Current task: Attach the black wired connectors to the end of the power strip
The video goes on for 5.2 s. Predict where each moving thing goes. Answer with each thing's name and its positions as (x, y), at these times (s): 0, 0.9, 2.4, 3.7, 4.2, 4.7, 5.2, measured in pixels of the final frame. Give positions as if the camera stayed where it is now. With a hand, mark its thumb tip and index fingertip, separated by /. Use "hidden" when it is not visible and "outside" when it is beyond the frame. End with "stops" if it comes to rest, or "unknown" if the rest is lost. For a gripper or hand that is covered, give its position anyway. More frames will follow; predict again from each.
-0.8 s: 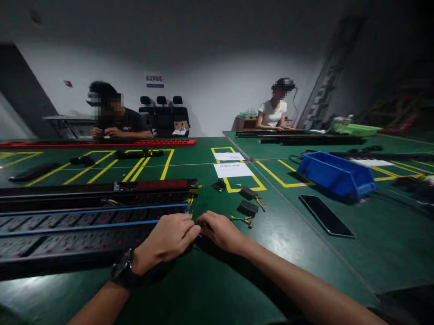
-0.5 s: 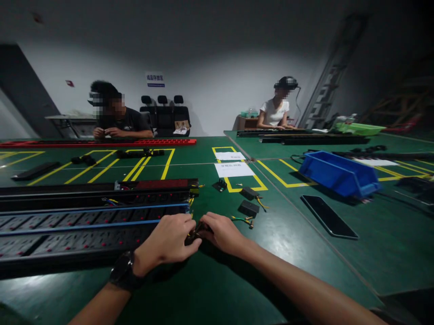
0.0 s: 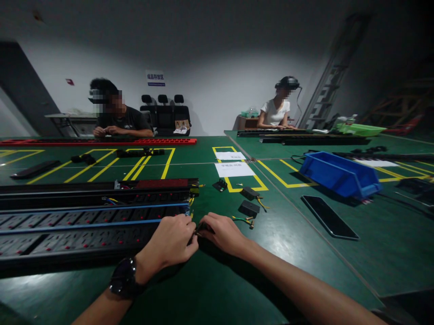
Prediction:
short yellow-green wire: (241, 219) (241, 219) (237, 218) (207, 209) (210, 207) (201, 201) (194, 199)
left hand: (193, 236)/(190, 237) (193, 236)/(191, 237) (181, 207)/(178, 219) (204, 225)/(203, 223) (204, 227)/(204, 225) (190, 211)/(190, 214) (185, 210)/(186, 211)
right hand: (202, 233)/(201, 229) (202, 233)/(202, 230) (255, 229)/(249, 226) (207, 224)/(209, 222) (207, 221)/(208, 221) (212, 213)/(208, 211) (215, 211)/(212, 212)

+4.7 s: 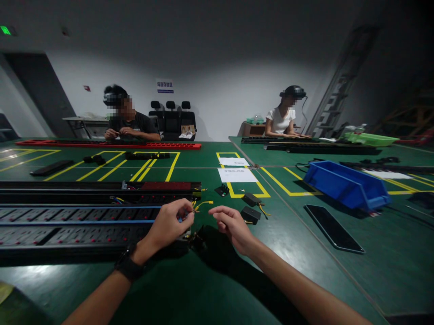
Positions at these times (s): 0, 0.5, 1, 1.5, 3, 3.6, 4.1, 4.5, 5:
black plastic connector block: (250, 215) (250, 215) (250, 215) (250, 215) (220, 203) (198, 221) stops
short yellow-green wire: (202, 204) (196, 202) (196, 202) (195, 212) (195, 213) hidden hidden hidden hidden
right hand: (212, 216)/(209, 214) (215, 215)/(213, 215) (214, 218)/(210, 218) (212, 220)/(208, 220) (227, 201)/(226, 202) (205, 223)/(198, 215) (208, 236)/(191, 214) (206, 228)/(197, 213) (246, 218)/(246, 222)

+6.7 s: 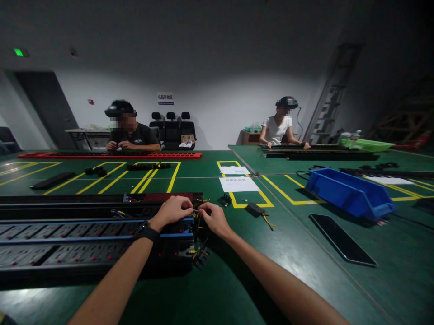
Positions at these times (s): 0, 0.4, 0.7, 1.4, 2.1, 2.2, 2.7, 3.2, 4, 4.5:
right hand: (201, 210)/(198, 212) (199, 211)/(198, 210) (200, 209)/(200, 210) (203, 215)/(198, 208) (207, 209)/(204, 204) (207, 209)/(204, 205) (212, 215)/(209, 211) stops

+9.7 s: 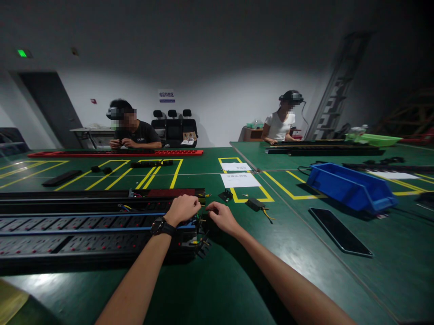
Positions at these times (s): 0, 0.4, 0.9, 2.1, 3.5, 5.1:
right hand: (212, 213)/(205, 211) (211, 214)/(205, 211) (212, 213)/(206, 210) (212, 213)/(206, 210) (216, 208)/(211, 204) (265, 209)/(266, 212)

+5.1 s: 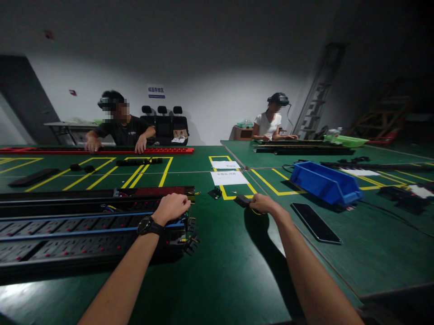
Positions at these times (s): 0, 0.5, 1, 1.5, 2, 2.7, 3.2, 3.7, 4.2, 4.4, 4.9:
black plastic connector block: (215, 192) (215, 192) (215, 192) hidden hidden (219, 188) (205, 191) (201, 193) stops
short yellow-green wire: (256, 211) (244, 206) (222, 197) (185, 195) (182, 193) (181, 197) stops
right hand: (252, 206)/(252, 209) (257, 200)/(259, 202) (219, 193)/(220, 194) (200, 198)/(198, 197) (202, 194)/(202, 193) (220, 192)/(218, 189) (208, 194)/(205, 194) (206, 194)/(203, 193) (206, 194)/(203, 191) (205, 196)/(202, 193) (201, 196)/(201, 194)

